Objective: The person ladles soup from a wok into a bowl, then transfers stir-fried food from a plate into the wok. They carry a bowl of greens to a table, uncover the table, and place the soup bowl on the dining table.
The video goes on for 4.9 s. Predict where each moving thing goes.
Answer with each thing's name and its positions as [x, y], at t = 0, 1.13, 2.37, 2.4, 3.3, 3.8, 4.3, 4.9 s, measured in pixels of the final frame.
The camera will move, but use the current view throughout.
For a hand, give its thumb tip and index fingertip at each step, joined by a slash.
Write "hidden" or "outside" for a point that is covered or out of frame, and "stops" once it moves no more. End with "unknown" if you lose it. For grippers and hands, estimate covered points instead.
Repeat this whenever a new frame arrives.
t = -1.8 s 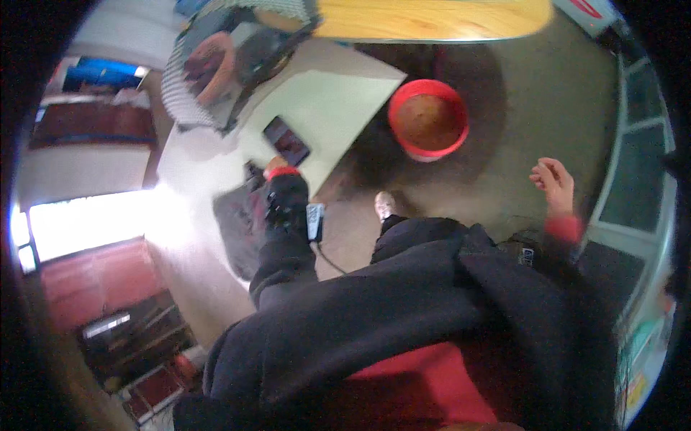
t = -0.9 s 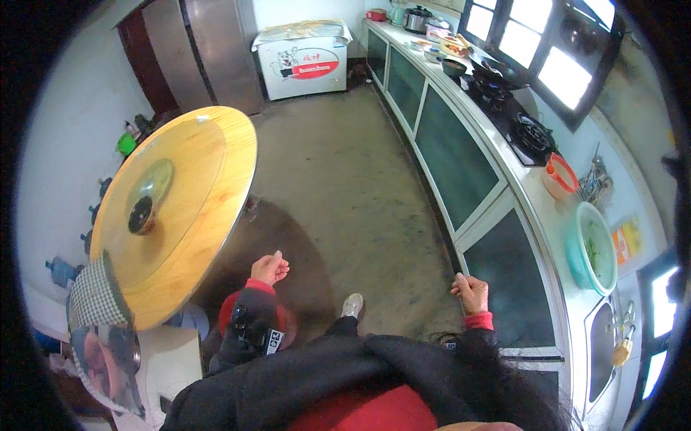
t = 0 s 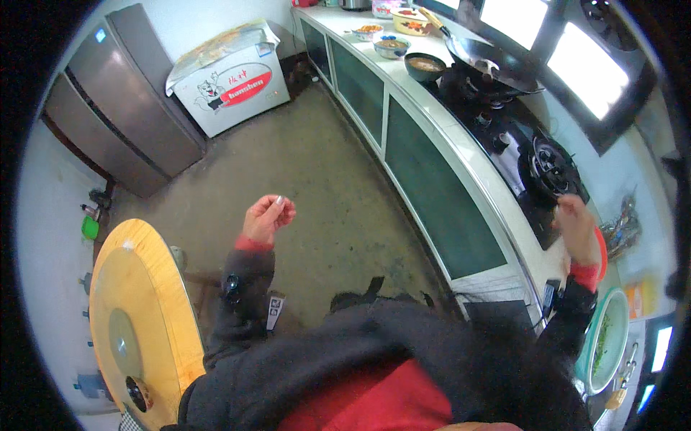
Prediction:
long metal spatula with wooden handle: [501, 78] [467, 52] [506, 44] [505, 45] [521, 58] [503, 71] [498, 61] [506, 66]
left hand: [277, 200]/[283, 203] [381, 41]/[382, 44] [408, 27]/[413, 32] [408, 27]/[413, 32] [407, 32]/[412, 34] [406, 28]/[410, 32] [406, 29]/[410, 31] [400, 29]/[404, 31]
right hand: [556, 211]/[558, 202] [446, 37]/[443, 33] [473, 3]/[479, 5] [474, 3]/[479, 5] [491, 1]/[496, 6] [490, 28]/[489, 33] [485, 27]/[483, 30] [486, 23]/[485, 27]

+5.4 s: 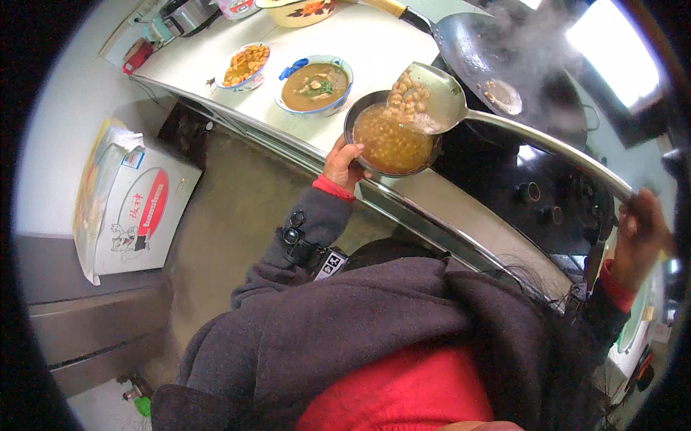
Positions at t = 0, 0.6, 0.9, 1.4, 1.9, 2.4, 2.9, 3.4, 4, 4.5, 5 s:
long metal spatula with wooden handle: [540, 138] [560, 161] [606, 136] [618, 121] [632, 109] [605, 94] [613, 94] [576, 98] [580, 91] [596, 101] [588, 153]
left hand: [358, 145]/[364, 129] [362, 153]/[365, 133] [369, 149]/[373, 130] [375, 134]/[374, 121] [380, 131]/[378, 118] [378, 132]/[377, 120] [376, 132]/[376, 121] [381, 129]/[383, 120] [385, 143]/[390, 135] [379, 148]/[383, 137] [346, 145]/[379, 144]
right hand: [652, 209]/[643, 193] [657, 300]/[668, 267] unknown

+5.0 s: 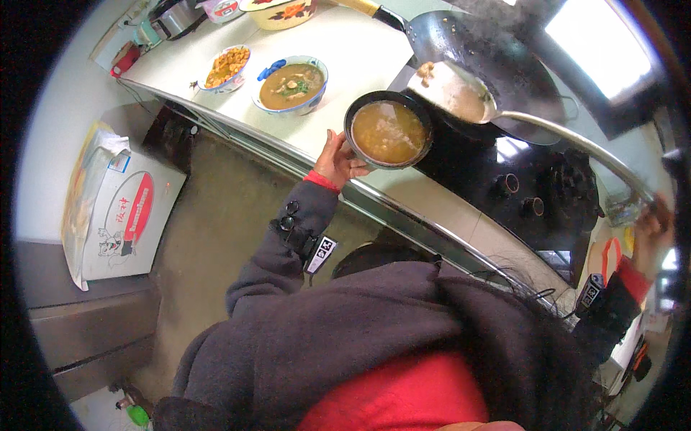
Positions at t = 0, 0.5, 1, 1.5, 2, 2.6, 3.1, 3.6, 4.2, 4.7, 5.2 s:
long metal spatula with wooden handle: [556, 129] [505, 138] [540, 131] [576, 115] [532, 77] [533, 59] [552, 68] [537, 132] [525, 119] [558, 68] [529, 25]
left hand: [327, 129]/[358, 130] [314, 134]/[346, 132] [320, 129]/[351, 129] [327, 121]/[352, 120] [330, 116]/[355, 115] [333, 119]/[357, 119] [333, 126]/[356, 123] [323, 132]/[351, 128] [316, 127]/[343, 126] [323, 118]/[349, 117] [320, 117]/[347, 117]
right hand: [667, 205]/[657, 189] [644, 165]/[628, 144] [642, 213]/[660, 196] [650, 138]/[640, 135] [600, 115]/[590, 111] [595, 103]/[587, 96] [636, 140]/[625, 129] [671, 161]/[654, 148] [665, 131]/[645, 116] [650, 136]/[645, 124] [603, 49]/[593, 47]

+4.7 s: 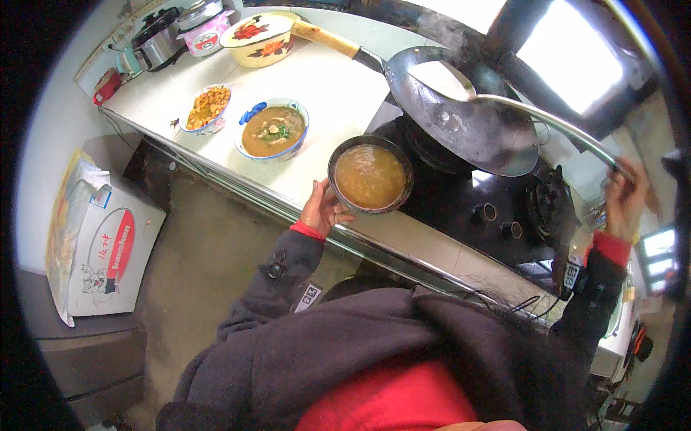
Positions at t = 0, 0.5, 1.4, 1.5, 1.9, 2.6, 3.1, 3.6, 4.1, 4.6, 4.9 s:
long metal spatula with wooden handle: [540, 115] [514, 72] [561, 134] [562, 136] [513, 121] [514, 118] [529, 117] [537, 125] [519, 103] [518, 101] [529, 108]
right hand: [627, 171]/[622, 160] [585, 91]/[575, 89] [624, 120]/[616, 124] [625, 120]/[618, 124] [575, 153]/[563, 150] [575, 155]/[566, 150] [589, 155]/[580, 150] [596, 147]/[588, 143] [579, 136]/[571, 131] [581, 136]/[571, 132] [597, 159]/[589, 150]

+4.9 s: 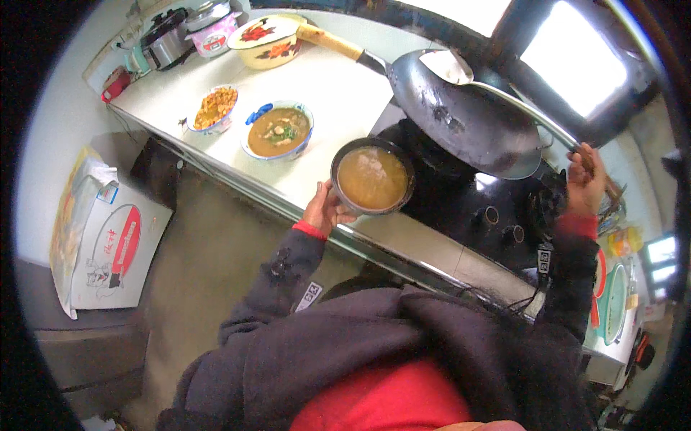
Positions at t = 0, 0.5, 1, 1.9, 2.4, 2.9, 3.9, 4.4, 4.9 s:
long metal spatula with wooden handle: [525, 107] [516, 159] [442, 235] [513, 175] [487, 167] [486, 178] [455, 190] [526, 79] [488, 70]
left hand: [319, 181]/[342, 176] [326, 195]/[341, 184] [319, 195]/[336, 186] [319, 185]/[337, 179] [314, 184]/[335, 180] [314, 183]/[338, 183] [312, 183]/[334, 178] [314, 180]/[334, 177] [318, 177]/[337, 171]
right hand: [594, 157]/[585, 148] [648, 194]/[636, 191] [573, 278]/[556, 239] [637, 253]/[633, 232] [625, 239]/[617, 224] [609, 240]/[601, 224] [558, 284]/[549, 289] [601, 119]/[597, 106] [535, 88]/[531, 81]

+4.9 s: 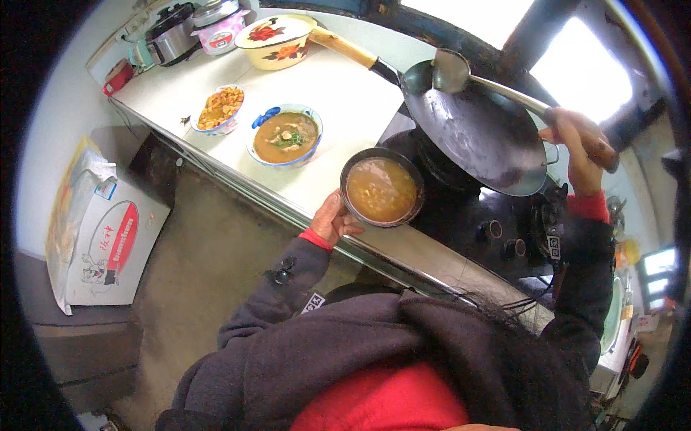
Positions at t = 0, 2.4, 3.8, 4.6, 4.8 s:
long metal spatula with wooden handle: [520, 99] [575, 134] [512, 158] [560, 221] [560, 221]
round black stove knob: [515, 249] [515, 249] [515, 249] [516, 270] [519, 277]
left hand: [335, 193]/[352, 187] [350, 195]/[362, 188] [359, 184]/[365, 188] [367, 415]/[362, 395] outside
right hand: [564, 122]/[560, 114] [650, 184]/[644, 171] [531, 220]/[535, 197] [542, 331]/[553, 302] [547, 334]/[554, 315]

